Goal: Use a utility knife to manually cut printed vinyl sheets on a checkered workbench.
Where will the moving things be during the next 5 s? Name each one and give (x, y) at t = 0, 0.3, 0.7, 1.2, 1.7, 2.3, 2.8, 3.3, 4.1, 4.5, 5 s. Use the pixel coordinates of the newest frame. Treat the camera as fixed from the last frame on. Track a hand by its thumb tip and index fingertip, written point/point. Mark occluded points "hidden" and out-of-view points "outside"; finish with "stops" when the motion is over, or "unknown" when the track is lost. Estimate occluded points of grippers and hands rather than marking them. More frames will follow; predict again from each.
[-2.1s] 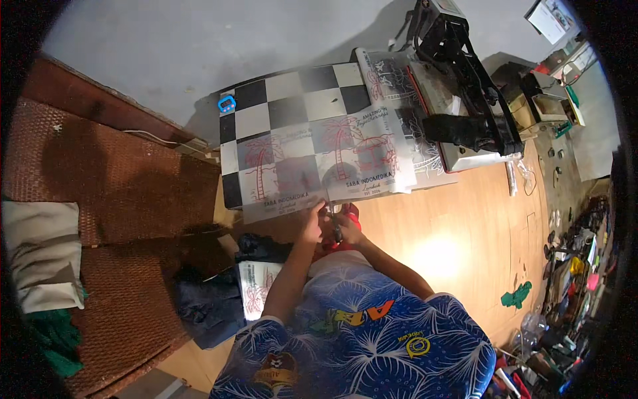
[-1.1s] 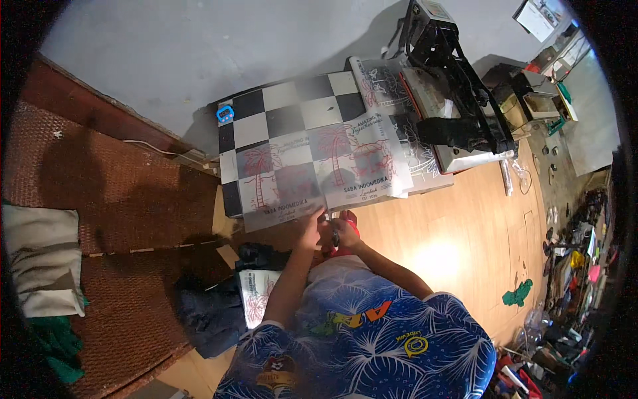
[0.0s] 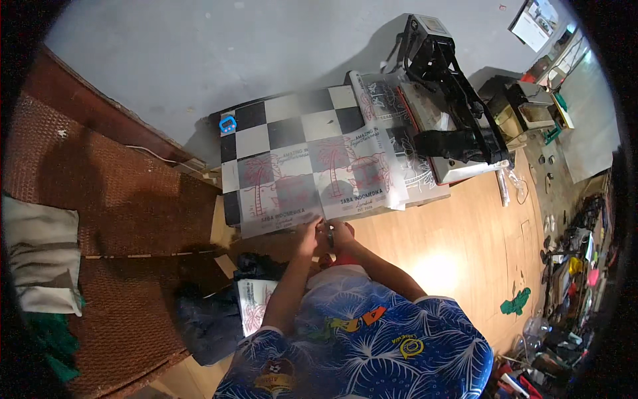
black-handled scissors: (329, 234) (328, 233) (327, 227) (322, 221) (319, 216) (319, 210) (318, 202) (314, 201) (314, 196) stops
left hand: (317, 216)/(317, 215) (315, 217)/(315, 216) (312, 215)/(314, 216) (310, 214)/(314, 212) (311, 217)/(308, 211) (313, 223)/(307, 218) (294, 213)/(284, 211) (289, 211)/(274, 180) stops
right hand: (323, 226)/(322, 226) (323, 221)/(324, 224) (318, 222)/(322, 221) (316, 214)/(319, 216) (309, 210)/(316, 213) (310, 201)/(316, 207) (309, 200)/(316, 202) (310, 206)/(316, 203) (309, 194)/(317, 197) (307, 192)/(316, 197) (309, 189)/(317, 193)

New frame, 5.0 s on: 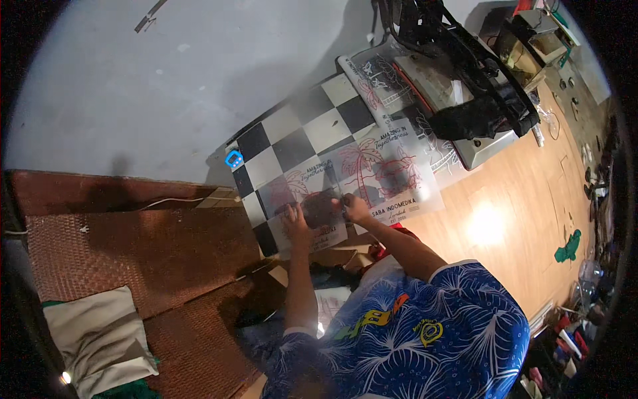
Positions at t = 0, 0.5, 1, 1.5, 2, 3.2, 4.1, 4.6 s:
black-handled scissors: (343, 203) (344, 204) (343, 194) (341, 187) (340, 184) (403, 146) (400, 144) (302, 183)
translucent sheet with palm print: (385, 175) (385, 175) (385, 175) (385, 175) (385, 175) (373, 176) (372, 167) (309, 199)
right hand: (333, 202)/(343, 202) (337, 198)/(339, 203) (334, 191)/(340, 193) (331, 189)/(339, 191) (331, 187)/(338, 188) (405, 162)/(412, 143) (395, 153)/(396, 141) (306, 197)/(294, 179)

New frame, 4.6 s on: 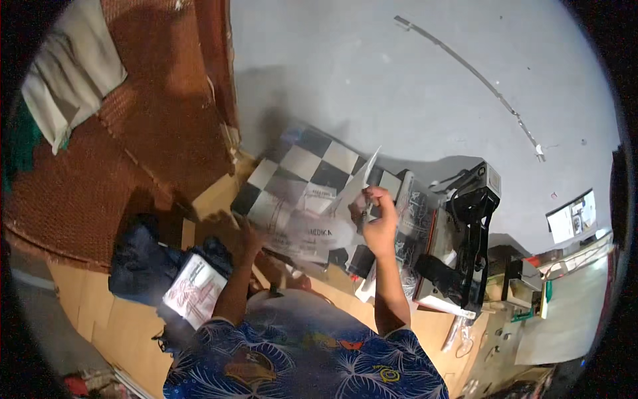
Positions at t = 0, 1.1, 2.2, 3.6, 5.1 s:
black-handled scissors: (367, 202) (363, 248) (347, 227) (358, 217) (360, 221)
translucent sheet with palm print: (289, 214) (297, 228) stops
translucent sheet with palm print: (334, 214) (310, 258) (310, 249) (295, 234) (297, 234)
left hand: (267, 235)/(246, 216) (267, 239)/(268, 233) (266, 248)/(266, 244) (271, 248)/(263, 245) (277, 252)/(265, 252)
right hand: (354, 211)/(369, 196) (347, 260)/(357, 250) (343, 238)/(347, 227) (359, 229)/(366, 225) (342, 246)/(347, 237)

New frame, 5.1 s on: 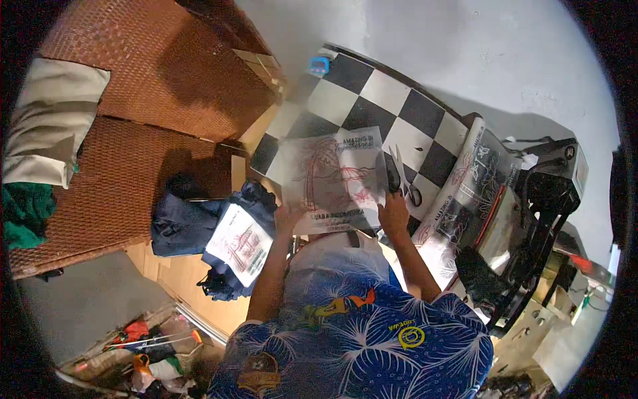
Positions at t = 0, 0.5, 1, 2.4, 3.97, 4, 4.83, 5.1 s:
translucent sheet with palm print: (332, 180) (334, 181) (334, 181) (330, 163) (250, 244) (250, 245) (232, 248) (237, 248)
translucent sheet with palm print: (334, 183) (335, 183) (335, 183) (331, 164) (251, 245) (251, 245) (232, 248) (237, 248)
left hand: (306, 207)/(295, 206) (305, 210)/(295, 206) (302, 207)/(299, 200) (299, 195)/(301, 182) (250, 269)/(246, 270) (251, 270)/(248, 272) (242, 253)/(232, 245) (244, 252)/(239, 244)
right hand: (381, 207)/(389, 196) (381, 208)/(388, 199) (380, 200)/(388, 193) (383, 173)/(382, 172) (281, 227)/(285, 223) (280, 227)/(285, 223) (252, 242)/(247, 229) (255, 246)/(251, 235)

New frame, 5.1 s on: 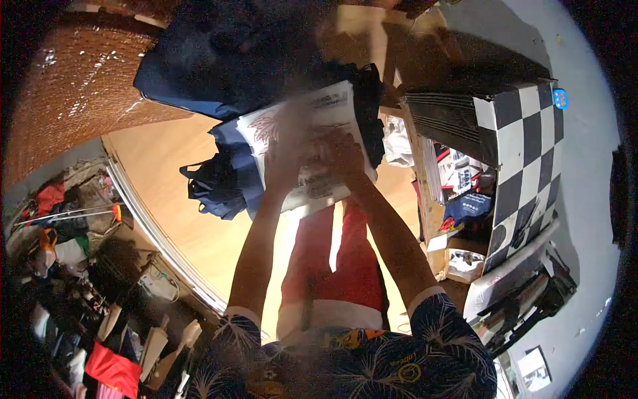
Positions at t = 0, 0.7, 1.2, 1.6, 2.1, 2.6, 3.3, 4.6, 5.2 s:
black-handled scissors: (522, 229) (522, 229) (522, 229) (522, 229) (524, 223) (518, 234) (507, 343) (514, 285) (536, 274)
translucent sheet with palm print: (304, 148) (321, 137) stops
translucent sheet with palm print: (305, 149) (321, 138) stops
roll of printed transfer film: (513, 264) (513, 264) (513, 264) (513, 264) (513, 264) (513, 264) (515, 255) (521, 248) (527, 219)
left hand: (298, 155)/(299, 139) (314, 201)/(314, 161) (339, 191)/(340, 178) (426, 198)/(428, 192) (447, 244)/(450, 231) (470, 286)/(477, 275) (471, 308)/(475, 305) (481, 271)/(489, 268) (502, 203)/(492, 210)
right hand: (321, 156)/(326, 137) (336, 176)/(333, 158) (423, 238)/(440, 224) (477, 267)/(484, 264) (509, 225)/(515, 224) (517, 232)/(512, 220) (498, 344)/(504, 332) (507, 280)/(506, 284) (533, 267)/(531, 268)

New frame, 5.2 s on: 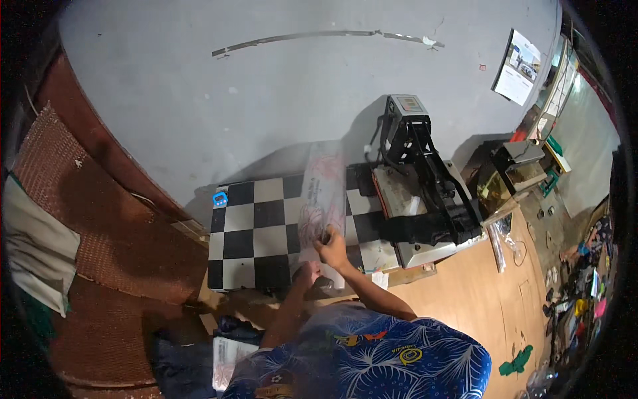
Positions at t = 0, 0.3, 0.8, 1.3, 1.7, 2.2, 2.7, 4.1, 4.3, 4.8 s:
black-handled scissors: (325, 233) (286, 252) (350, 234) (356, 244) (348, 246) (362, 254) (374, 257) (365, 238) (356, 242) (360, 247)
roll of printed transfer film: (323, 214) (300, 222) (311, 229) (303, 231) (307, 228) (331, 226) (348, 218) (334, 227) (332, 225) (339, 225)
left hand: (298, 256)/(314, 256) (270, 257)/(294, 250) (284, 264)/(278, 258) (291, 261)/(284, 256) (321, 243)/(315, 244) (348, 243)/(337, 242) (352, 247)/(345, 242) (335, 248)/(328, 240) (338, 243)/(334, 243) (351, 242)/(342, 249)
right hand: (316, 242)/(324, 238) (289, 265)/(292, 252) (341, 243)/(350, 236) (348, 253)/(355, 254) (344, 259)/(348, 255) (354, 263)/(362, 263) (369, 261)/(377, 259) (356, 245)/(363, 245) (349, 244)/(351, 246) (351, 249)/(359, 248)

